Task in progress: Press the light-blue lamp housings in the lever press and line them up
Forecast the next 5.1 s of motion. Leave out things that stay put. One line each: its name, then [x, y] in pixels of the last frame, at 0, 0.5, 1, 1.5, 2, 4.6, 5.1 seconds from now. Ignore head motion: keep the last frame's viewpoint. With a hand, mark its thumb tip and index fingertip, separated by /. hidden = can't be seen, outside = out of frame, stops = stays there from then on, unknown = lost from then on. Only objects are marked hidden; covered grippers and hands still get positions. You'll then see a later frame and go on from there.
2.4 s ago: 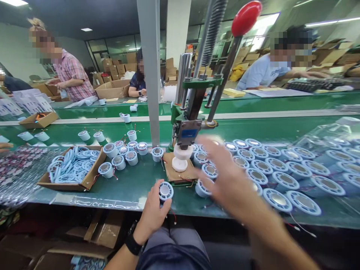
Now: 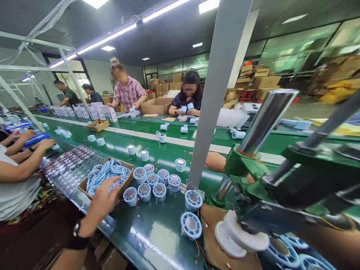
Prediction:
press lever with red knob: [346, 197] [346, 197] [346, 197] [346, 197] [346, 197] hidden outside
light-blue lamp housing: hidden hidden [345, 196] outside outside [164, 221] [171, 214]
light-blue slotted plastic ring: hidden hidden [160, 243] [163, 242] outside [164, 218] [172, 211]
left hand: [119, 185]/[122, 179] [121, 168]/[120, 168] [153, 234]/[155, 221] [162, 257]/[168, 229] outside/[202, 261] [170, 234]/[167, 207] [142, 175]/[138, 161]

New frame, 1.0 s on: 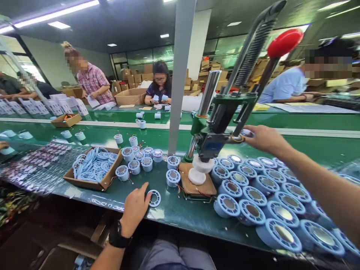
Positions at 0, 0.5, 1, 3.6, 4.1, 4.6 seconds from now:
light-blue lamp housing: [247, 133] [184, 209] [184, 212] [155, 180] [159, 175] [159, 175]
light-blue lamp housing: hidden hidden hidden hidden [128, 151] [170, 206]
light-blue slotted plastic ring: [154, 198] [156, 196] [184, 210] [155, 178] [159, 173] [159, 173]
left hand: [148, 193]/[147, 185] [157, 204]/[158, 185] [182, 218]/[183, 189] [161, 185]/[156, 169] [131, 152]/[125, 141] [157, 212]/[171, 191]
right hand: [241, 133]/[244, 129] [179, 216]/[179, 198] [184, 212]/[187, 193] unknown

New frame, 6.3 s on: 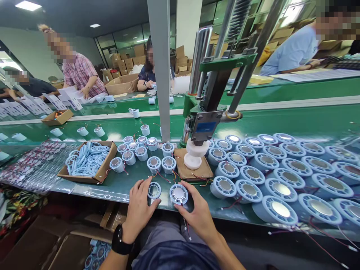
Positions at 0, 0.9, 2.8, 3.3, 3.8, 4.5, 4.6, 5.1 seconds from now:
press lever with red knob: [256, 52] [256, 52] [262, 42] stops
light-blue lamp housing: [179, 195] [176, 195] [149, 187] [155, 170] stops
light-blue lamp housing: hidden hidden [182, 130] [217, 118] [251, 107] [196, 191] [196, 191] [185, 196]
light-blue slotted plastic ring: [154, 191] [176, 193] [149, 185] [155, 168] stops
light-blue slotted plastic ring: hidden hidden hidden hidden hidden [140, 188] [140, 187] [189, 194]
left hand: [154, 196]/[150, 177] [180, 203]/[174, 183] [151, 194]/[147, 178] [141, 172]/[139, 158] [99, 145]/[102, 149] [142, 194]/[142, 178] [140, 193]/[142, 178] [189, 204]/[189, 178]
right hand: [178, 202]/[179, 184] [194, 192]/[182, 173] outside/[240, 2] unknown

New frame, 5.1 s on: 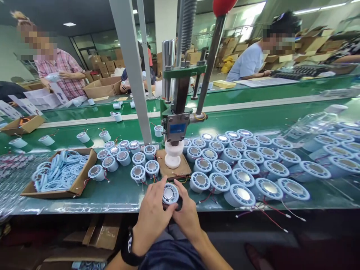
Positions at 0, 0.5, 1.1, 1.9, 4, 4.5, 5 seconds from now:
light-blue lamp housing: [170, 196] [167, 199] [174, 199] [173, 157] [126, 178] stops
light-blue lamp housing: hidden hidden hidden hidden hidden [202, 207] [178, 197]
light-blue slotted plastic ring: [170, 194] [168, 192] [177, 199] hidden [125, 176] stops
left hand: [171, 203]/[169, 178] [168, 200]/[161, 177] [180, 210]/[175, 186] [180, 159]/[177, 148] [80, 180]/[87, 173] [69, 158]/[72, 158] [102, 191]/[111, 186]

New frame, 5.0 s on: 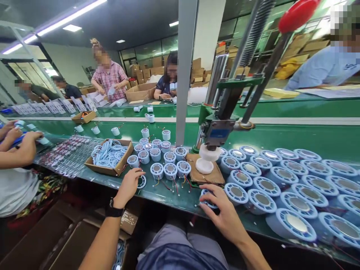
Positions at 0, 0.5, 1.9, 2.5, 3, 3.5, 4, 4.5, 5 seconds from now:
press lever with red knob: [270, 67] [270, 67] [270, 67] [270, 67] [266, 71] [263, 167] [262, 74] [268, 68] [268, 68]
light-blue lamp housing: [209, 200] [209, 201] [199, 196] [194, 162] [208, 160] [207, 162] [209, 180] [180, 186] [180, 185]
light-blue slotted plastic ring: [140, 181] [141, 181] [199, 195] [194, 160] [199, 166] [204, 171] [209, 178] [180, 184] [180, 184]
left hand: [138, 175]/[145, 174] [144, 183]/[138, 171] [199, 203]/[194, 179] [201, 170]/[196, 156] [217, 165]/[212, 152] [213, 169]/[204, 146] [210, 191]/[207, 168] [169, 184]/[171, 173] [163, 176]/[169, 169]
right hand: [203, 202]/[200, 203] [202, 201]/[206, 186] [200, 201]/[201, 184] outside outside/[271, 23] [285, 213]/[272, 211] outside/[292, 36] [222, 156]/[217, 137] [178, 191]/[175, 178]

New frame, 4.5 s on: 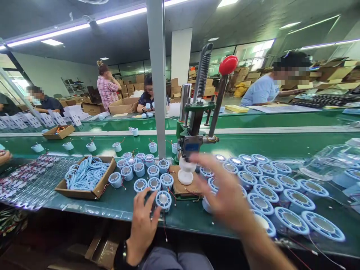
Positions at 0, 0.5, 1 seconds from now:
left hand: [153, 200]/[155, 188] [147, 192]/[153, 184] [150, 191]/[154, 183]
right hand: [194, 169]/[188, 152] [163, 206]/[159, 193] [156, 207]/[155, 195]

